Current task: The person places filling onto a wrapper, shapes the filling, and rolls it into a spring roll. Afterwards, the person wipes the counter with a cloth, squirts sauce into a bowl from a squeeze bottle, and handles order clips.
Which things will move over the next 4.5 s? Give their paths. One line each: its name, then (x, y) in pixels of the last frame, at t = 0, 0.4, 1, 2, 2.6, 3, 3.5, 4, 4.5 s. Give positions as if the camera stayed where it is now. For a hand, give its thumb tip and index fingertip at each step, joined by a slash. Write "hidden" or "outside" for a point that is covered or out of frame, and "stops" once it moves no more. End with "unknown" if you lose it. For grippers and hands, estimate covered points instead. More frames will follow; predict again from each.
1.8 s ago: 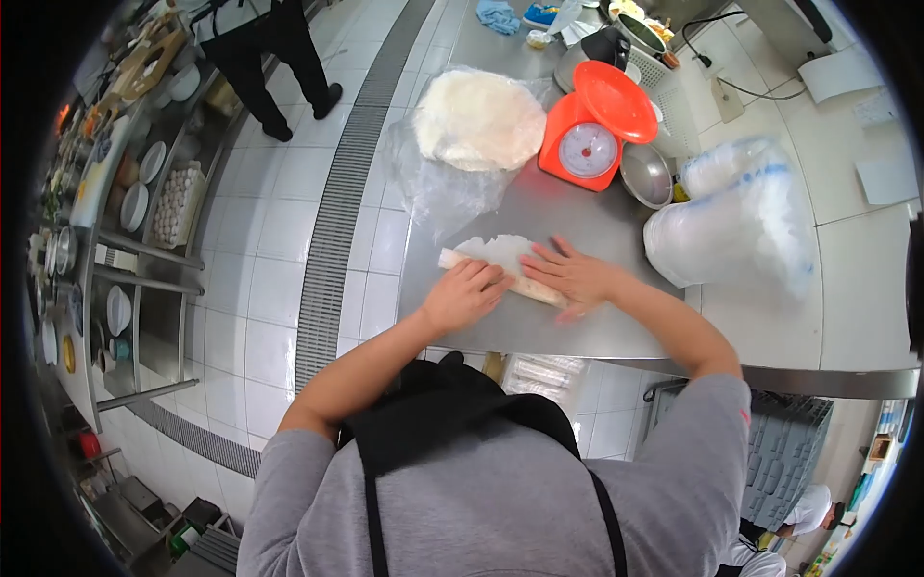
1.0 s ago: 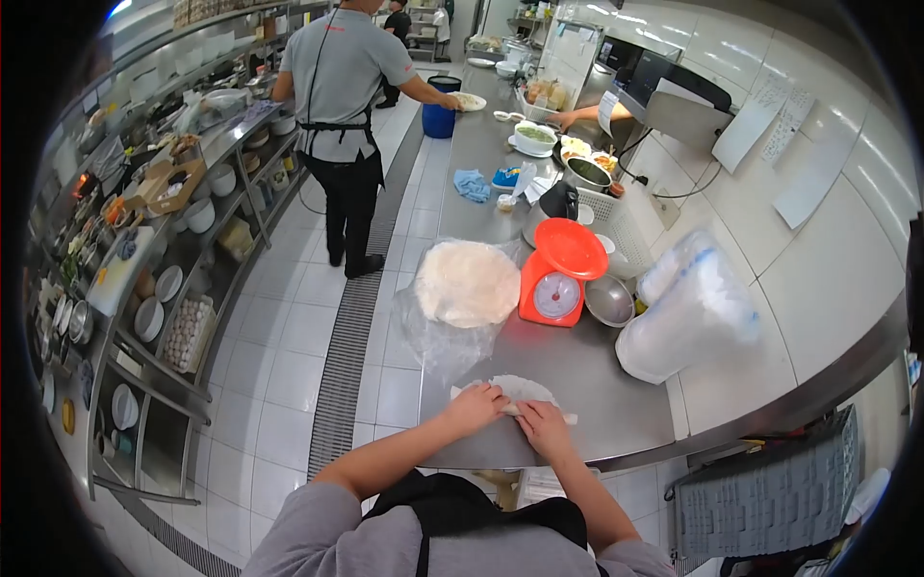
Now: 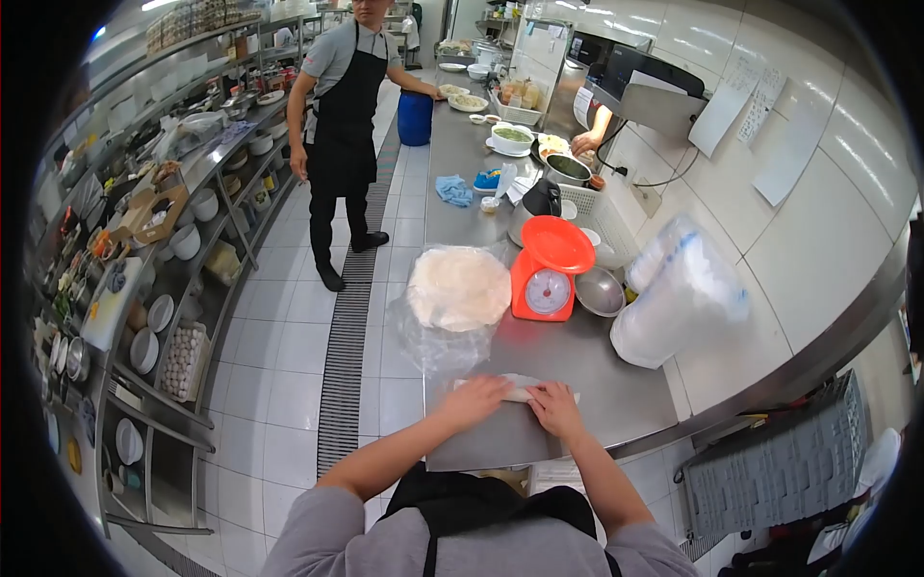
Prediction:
spring roll: (517, 392) (517, 390) (512, 412) (540, 409) (524, 400) (509, 398) (514, 393) (515, 404) (492, 402)
left hand: (494, 399)/(502, 380) (509, 400)/(513, 386) (502, 419)/(508, 403) (557, 418)/(548, 411) (556, 399)/(551, 392) (554, 386)/(544, 383) (545, 397)/(541, 390) (539, 413)/(538, 409) (525, 389)/(526, 386)
right hand: (532, 400)/(530, 385) (527, 401)/(525, 385) (523, 423)/(522, 404) (572, 395)/(568, 377) (550, 383)/(551, 378) (542, 373)/(544, 369) (537, 388)/(531, 380) (539, 401)/(528, 394) (529, 374)/(532, 362)

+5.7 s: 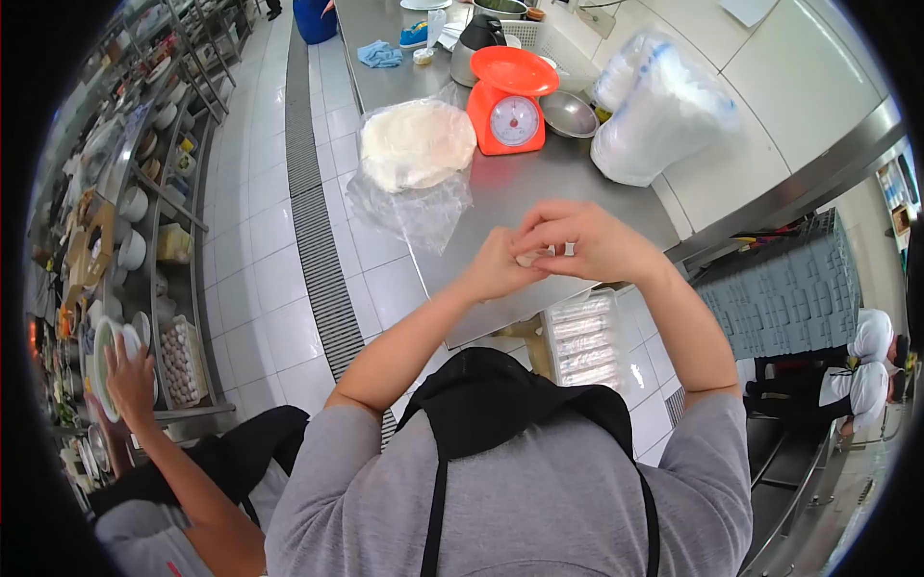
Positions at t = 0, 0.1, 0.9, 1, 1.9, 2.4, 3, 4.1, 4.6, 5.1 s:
spring roll: (520, 263) (513, 266) (498, 222) (501, 223) (523, 228) (518, 235) (598, 288) (586, 241) (566, 214) (568, 204)
left hand: (556, 266)/(551, 255) (553, 271)/(549, 264) (528, 219)/(532, 206) (525, 218)/(530, 204) (542, 227)/(530, 227) (510, 186)/(524, 175) (619, 221)/(618, 225) (410, 270)/(400, 242) (289, 406)/(290, 407) (272, 271)/(273, 269)
right hand: (539, 260)/(526, 241) (544, 263)/(524, 251) (519, 219)/(516, 210) (516, 221)/(511, 211) (530, 221)/(536, 204) (497, 244)/(502, 225) (560, 303)/(561, 309) (577, 242)/(597, 226) (562, 200)/(585, 195) (548, 146)/(560, 116)

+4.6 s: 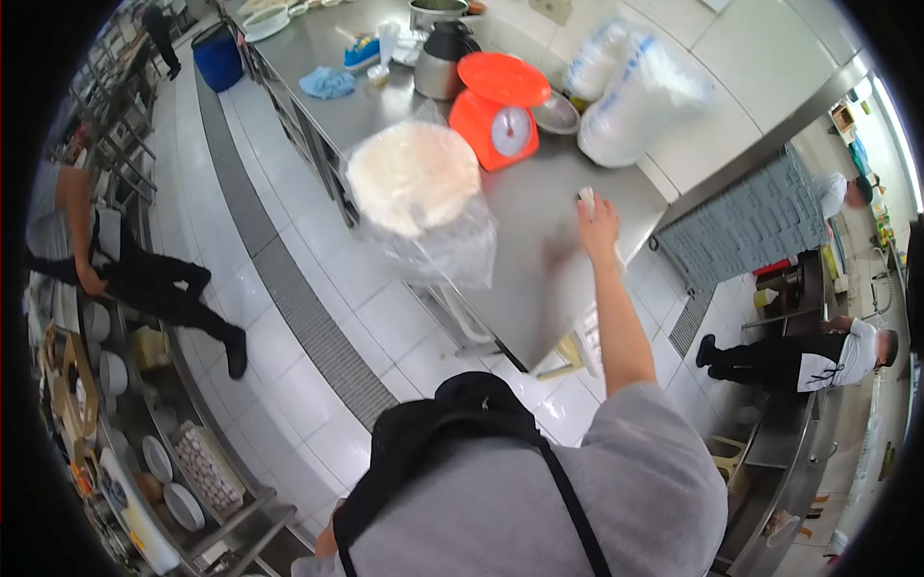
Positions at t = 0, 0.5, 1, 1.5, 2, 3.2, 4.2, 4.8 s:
spring roll: (593, 216) (590, 206) (586, 196) (589, 196) (564, 192) (564, 192) hidden hidden
light blue cloth: (326, 82) (326, 82) (326, 82) (326, 82) (326, 82) (223, 131) (323, 43) (323, 51)
left hand: (349, 477)/(349, 477) (282, 351)/(280, 348) (292, 340)/(294, 342) (306, 306)/(307, 303) (294, 322)/(293, 322) (224, 131)/(237, 136) (219, 45)/(226, 46) (186, 131)/(188, 134)
right hand: (577, 201)/(594, 190) (542, 147)/(541, 113) (593, 216)/(601, 193) (585, 208)/(595, 193) (574, 205)/(584, 179) (221, 145)/(225, 138) (315, 16)/(320, 16) outside

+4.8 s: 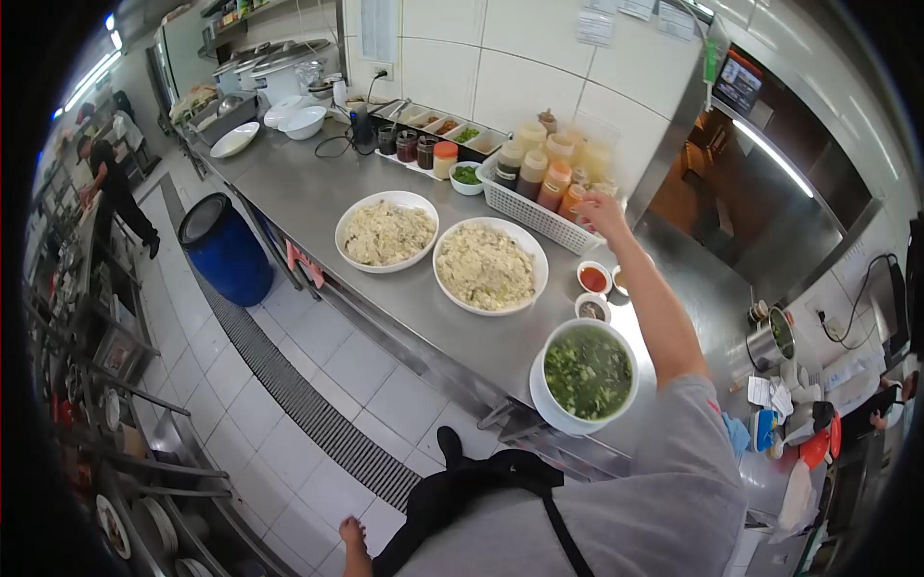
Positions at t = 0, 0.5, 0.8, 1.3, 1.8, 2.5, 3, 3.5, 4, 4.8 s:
squeeze bottle of brown sauce: (531, 173) (526, 182) (564, 208) (651, 278) (655, 425) (641, 445) (627, 443) (579, 155) (528, 167) (475, 146)
left hand: (355, 511)/(357, 510) (345, 480)/(350, 484) unknown
right hand: (575, 204)/(582, 193) (512, 176)/(536, 169) unknown

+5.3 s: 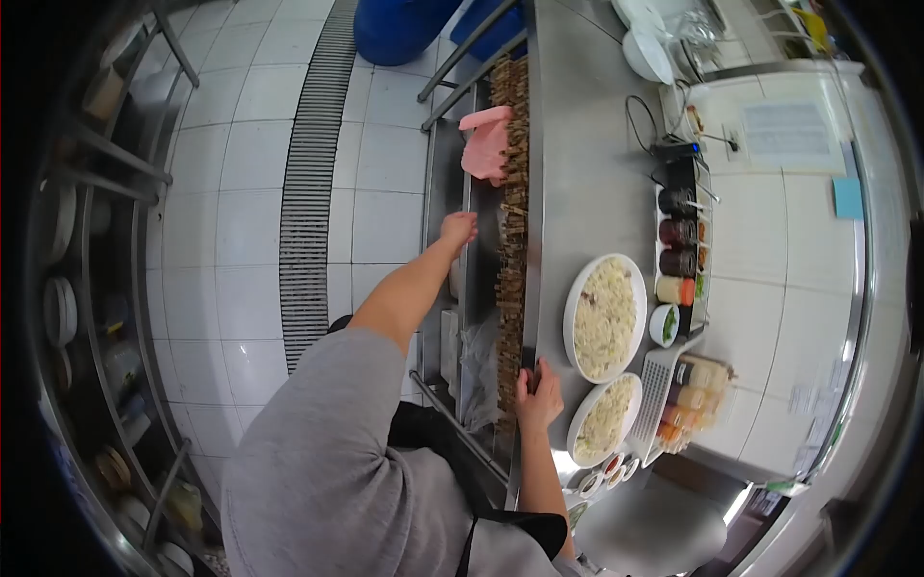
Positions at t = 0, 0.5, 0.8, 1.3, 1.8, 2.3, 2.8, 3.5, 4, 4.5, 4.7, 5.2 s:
wooden order clip: hidden hidden hidden hidden hidden hidden hidden (503, 197) (458, 278) (559, 548) (539, 565) (539, 531)
left hand: (473, 209)/(476, 213) (493, 135)/(501, 138) (500, 123)/(512, 134) (497, 122)/(511, 131) (498, 136)/(511, 147) (490, 148)/(507, 160) (495, 159)/(507, 168) (498, 188)/(506, 193) (458, 264)/(464, 259) (551, 480)/(557, 471) (551, 490)/(554, 480) (540, 505)/(545, 496)
right hand: (524, 367)/(541, 356) (525, 369)/(543, 358) (525, 370)/(542, 358) (525, 371)/(542, 359) (525, 370)/(543, 358) (525, 370)/(543, 358) (524, 368)/(542, 357) (524, 370)/(543, 359) (527, 376)/(546, 364) (562, 545)/(575, 546) (544, 573)/(542, 573) (553, 555)/(554, 552)

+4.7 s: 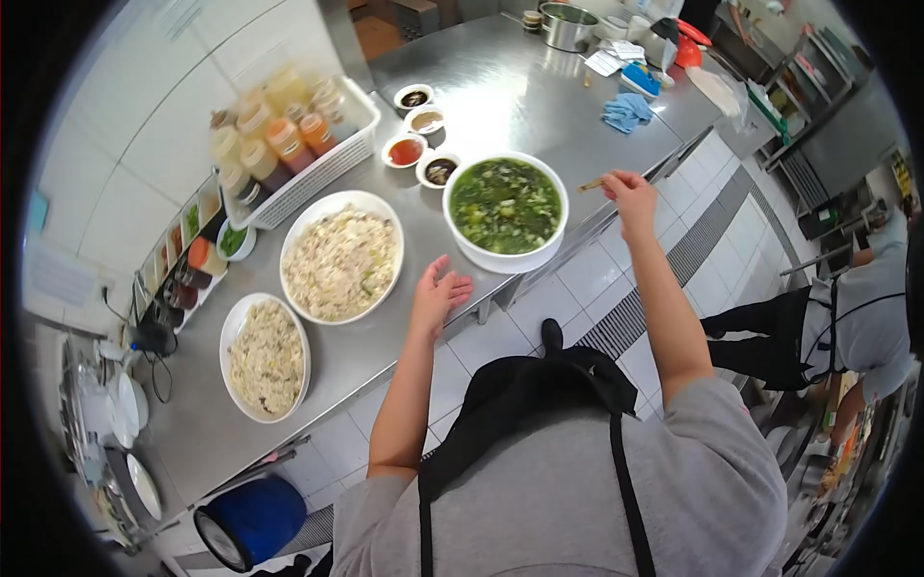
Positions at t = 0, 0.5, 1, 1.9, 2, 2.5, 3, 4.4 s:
light blue cloth: (627, 113) (627, 113) (627, 113) (627, 113) (627, 113) (627, 113) (627, 113) (611, 193)
wooden order clip: (591, 185) (548, 181) (532, 174) hidden hidden hidden hidden hidden
wooden order clip: (586, 81) (586, 81) hidden hidden hidden (462, 292) hidden hidden
left hand: (454, 269)/(447, 255) (489, 253)/(478, 242) (495, 261)/(478, 250) (496, 245)/(480, 233) (501, 255)/(482, 245) (457, 373)/(454, 349) (320, 421)/(315, 406) (650, 248)/(650, 222)
right hand: (602, 173)/(605, 170) (584, 123)/(581, 118) (579, 112)/(576, 110) (700, 99)/(703, 84) (668, 122)/(663, 109) (463, 361)/(456, 352) (279, 297)/(271, 291) (711, 424)/(718, 418)

